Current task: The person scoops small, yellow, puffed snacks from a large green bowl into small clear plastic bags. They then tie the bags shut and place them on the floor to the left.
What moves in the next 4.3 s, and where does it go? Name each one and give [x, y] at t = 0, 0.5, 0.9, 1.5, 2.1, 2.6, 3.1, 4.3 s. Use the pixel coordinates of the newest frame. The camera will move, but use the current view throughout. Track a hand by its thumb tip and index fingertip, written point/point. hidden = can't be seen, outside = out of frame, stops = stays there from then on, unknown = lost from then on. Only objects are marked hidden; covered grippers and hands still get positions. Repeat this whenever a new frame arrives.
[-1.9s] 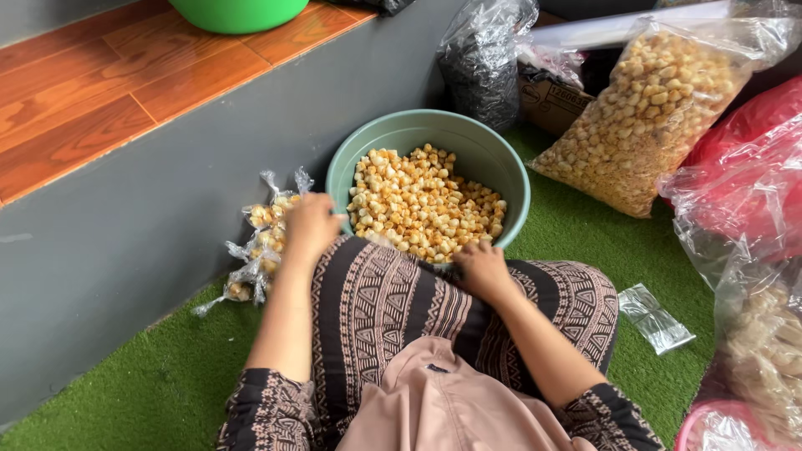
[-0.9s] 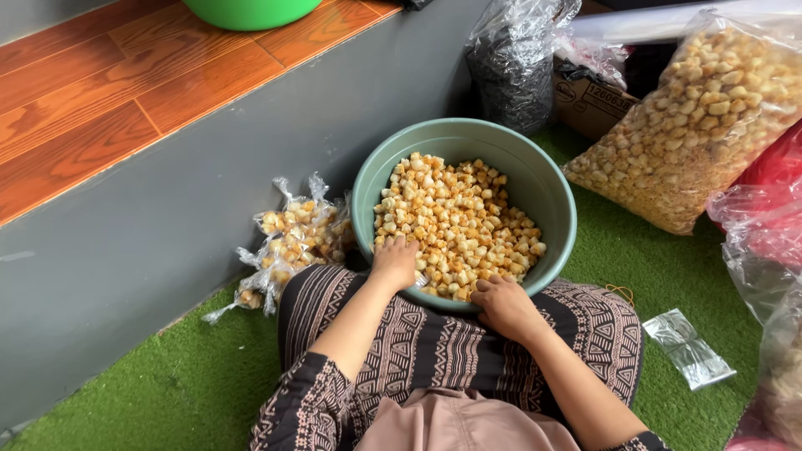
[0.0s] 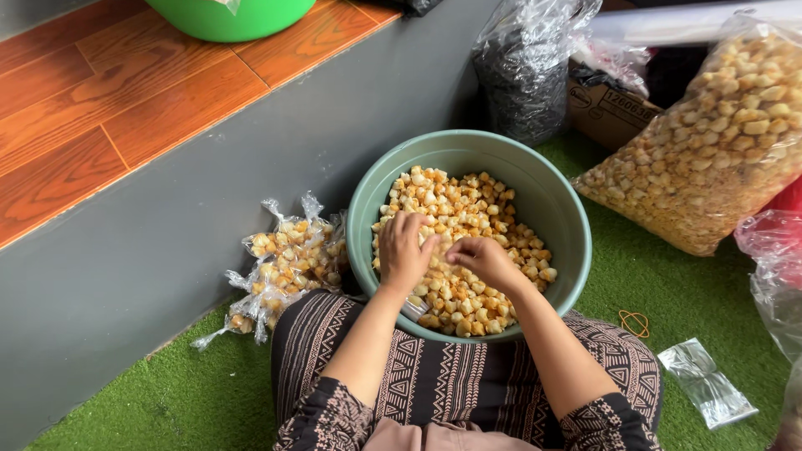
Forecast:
small clear plastic bag: [437, 254] [453, 249] [452, 264] [441, 261] stops
left hand: [442, 233]/[429, 228] [449, 254]/[447, 256] [448, 263]/[437, 243] [434, 257]/[425, 233] [427, 254]/[439, 247] [435, 255]/[448, 250] [426, 247]/[434, 243] [431, 253]/[438, 250]
right hand: [449, 259]/[447, 259] [468, 249]/[472, 257] [456, 282]/[457, 264] [510, 302]/[480, 291] [493, 298]/[491, 293] [456, 277]/[453, 265] [480, 298]/[466, 288] [485, 298]/[477, 287]

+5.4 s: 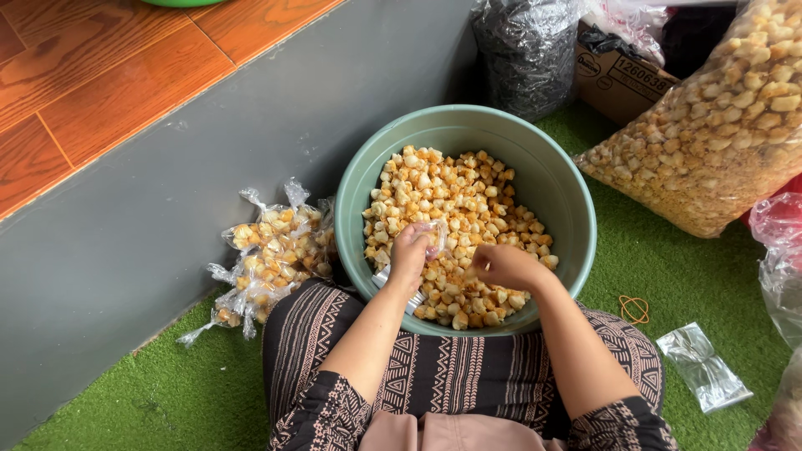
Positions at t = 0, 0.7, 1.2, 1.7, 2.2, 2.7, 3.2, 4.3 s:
small clear plastic bag: [434, 241] [453, 246] [458, 243] [478, 237] [476, 243] [484, 245] [421, 209] [456, 262]
left hand: [427, 237]/[433, 224] [451, 235]/[462, 234] [463, 260]/[469, 249] [460, 258]/[458, 255] [466, 263]/[465, 263] [473, 247]/[480, 262] [417, 214]/[425, 217] [457, 247]/[455, 230]
right hand: [475, 275]/[477, 268] [453, 264]/[457, 249] [463, 248]/[469, 247] [494, 215]/[494, 216] [488, 215]/[478, 223] [499, 218]/[493, 221] [431, 271]/[429, 263] [451, 229]/[453, 232]

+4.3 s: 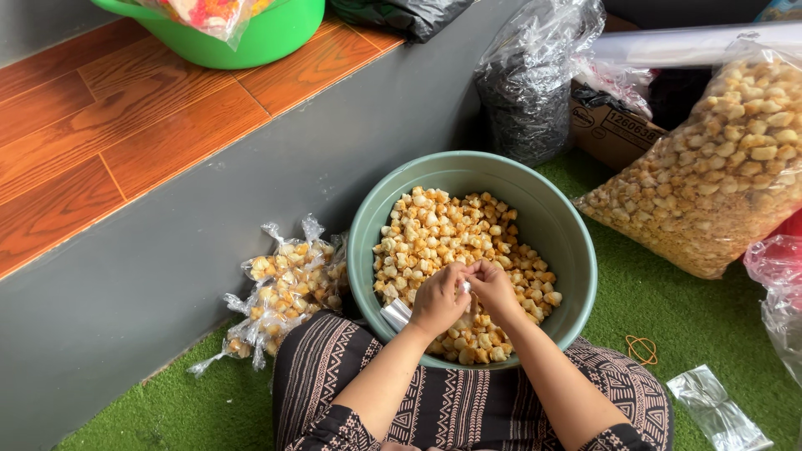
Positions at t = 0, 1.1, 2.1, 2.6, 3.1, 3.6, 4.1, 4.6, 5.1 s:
small clear plastic bag: [462, 301] [446, 284] [434, 281] [426, 247] [275, 262] hidden hidden hidden hidden
small clear plastic bag: hidden hidden hidden hidden hidden [405, 323] [407, 300] [428, 286] [523, 235]
left hand: [464, 285]/[462, 269] [452, 274]/[445, 256] [438, 262]/[437, 267] [430, 261]/[424, 245] [391, 252]/[388, 236] [394, 305]/[401, 304] [398, 281]/[400, 289] [416, 275]/[419, 280] [408, 308]/[407, 309]
right hand: [458, 268]/[460, 271] [453, 278]/[452, 268] [440, 286]/[447, 291] [472, 263]/[468, 246] [456, 276]/[460, 258] [451, 277]/[449, 265] [448, 279]/[446, 269] [441, 287]/[438, 292] [558, 231]/[546, 235]

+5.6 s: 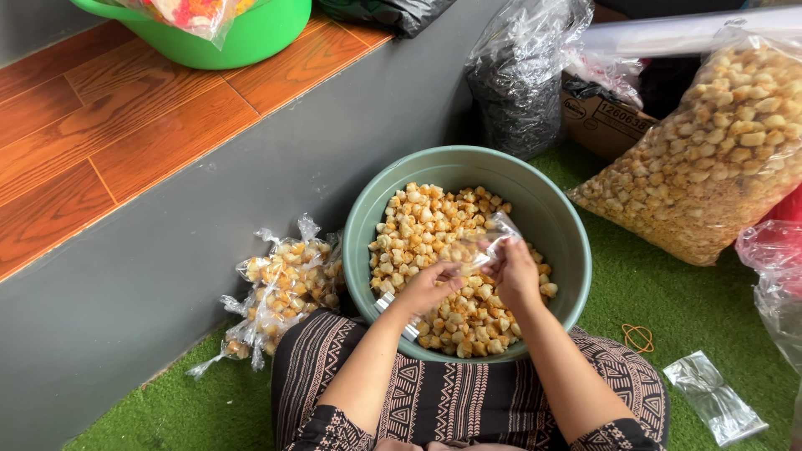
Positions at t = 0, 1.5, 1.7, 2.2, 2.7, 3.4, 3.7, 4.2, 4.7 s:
small clear plastic bag: [480, 248] [450, 294] [448, 291] [444, 287] [441, 285] [436, 277] [438, 281] [433, 278] [433, 276]
left hand: [464, 280]/[461, 269] [451, 277]/[444, 271] [443, 272]/[434, 258] [439, 270]/[444, 260] [439, 263]/[446, 254] [436, 259]/[438, 254] [433, 261]/[438, 258] [423, 253]/[432, 253] [422, 252]/[430, 251]
right hand: [512, 239]/[497, 233] [465, 268]/[466, 264] [453, 281]/[453, 262] [486, 288]/[486, 268] [469, 267]/[470, 252] [494, 305]/[484, 294] [477, 283]/[475, 276] [472, 260]/[473, 246] [477, 293]/[472, 270]

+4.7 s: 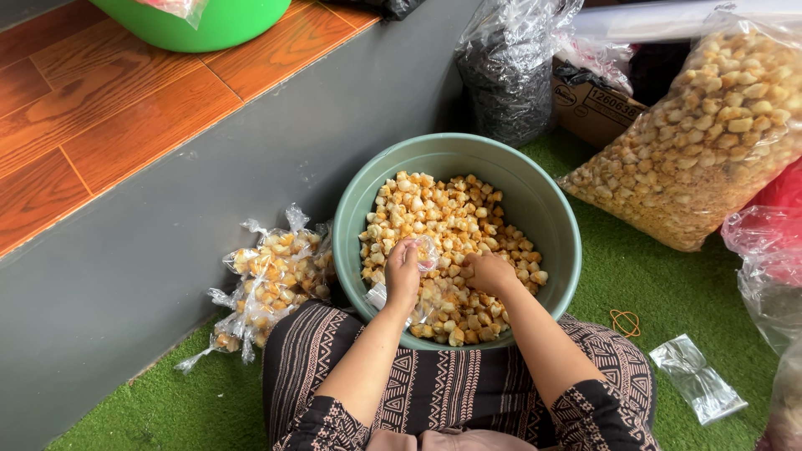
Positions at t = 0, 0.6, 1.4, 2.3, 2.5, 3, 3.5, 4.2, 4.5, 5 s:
small clear plastic bag: [424, 266] [430, 267] [426, 265] [438, 268] [448, 257] [451, 258] [467, 246] [466, 255] [458, 265] [388, 223]
left hand: [413, 242]/[421, 241] [417, 244]/[426, 240] [418, 246]/[420, 238] [442, 250]/[447, 243] [435, 247]/[435, 231] [456, 264]/[456, 257] [449, 271]/[445, 262] [460, 272]/[442, 252] [448, 246]/[468, 257] [396, 223]/[404, 225]
right hand: [467, 281]/[463, 258] [449, 247]/[450, 234] [461, 259]/[455, 249] [446, 272]/[441, 260] [459, 253]/[453, 248] [456, 259]/[456, 260] [490, 217]/[498, 198] [481, 227]/[487, 219] [453, 252]/[444, 259] [425, 283]/[415, 278]

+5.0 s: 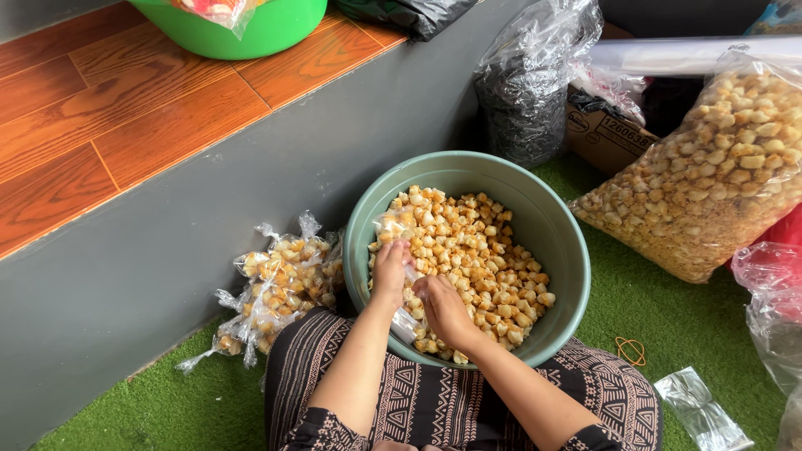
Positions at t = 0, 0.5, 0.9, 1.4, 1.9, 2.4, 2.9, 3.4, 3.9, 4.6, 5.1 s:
small clear plastic bag: [395, 236] [449, 285] [457, 292] [443, 288] [445, 285] [446, 282] [410, 263] [341, 222] hidden hidden hidden
small clear plastic bag: hidden hidden hidden hidden hidden hidden [400, 320] [407, 299] [460, 265] [455, 298] [452, 298]
left hand: [402, 237]/[410, 239] [445, 271]/[452, 270] [451, 278]/[455, 265] [437, 268]/[438, 266] [444, 268]/[436, 263] [447, 267]/[440, 271] [394, 239]/[399, 251] [400, 231]/[406, 228] [428, 267]/[429, 269] [452, 275]/[447, 280] [453, 276]/[449, 281]
right hand: [428, 298]/[418, 292] [452, 265]/[455, 266] [450, 265]/[449, 265] [440, 273]/[434, 269] [447, 264]/[446, 257] [450, 271]/[444, 252] [428, 289]/[430, 267] [430, 300]/[429, 296] [491, 252]/[488, 252] [450, 288]/[462, 291] [450, 286]/[457, 292]

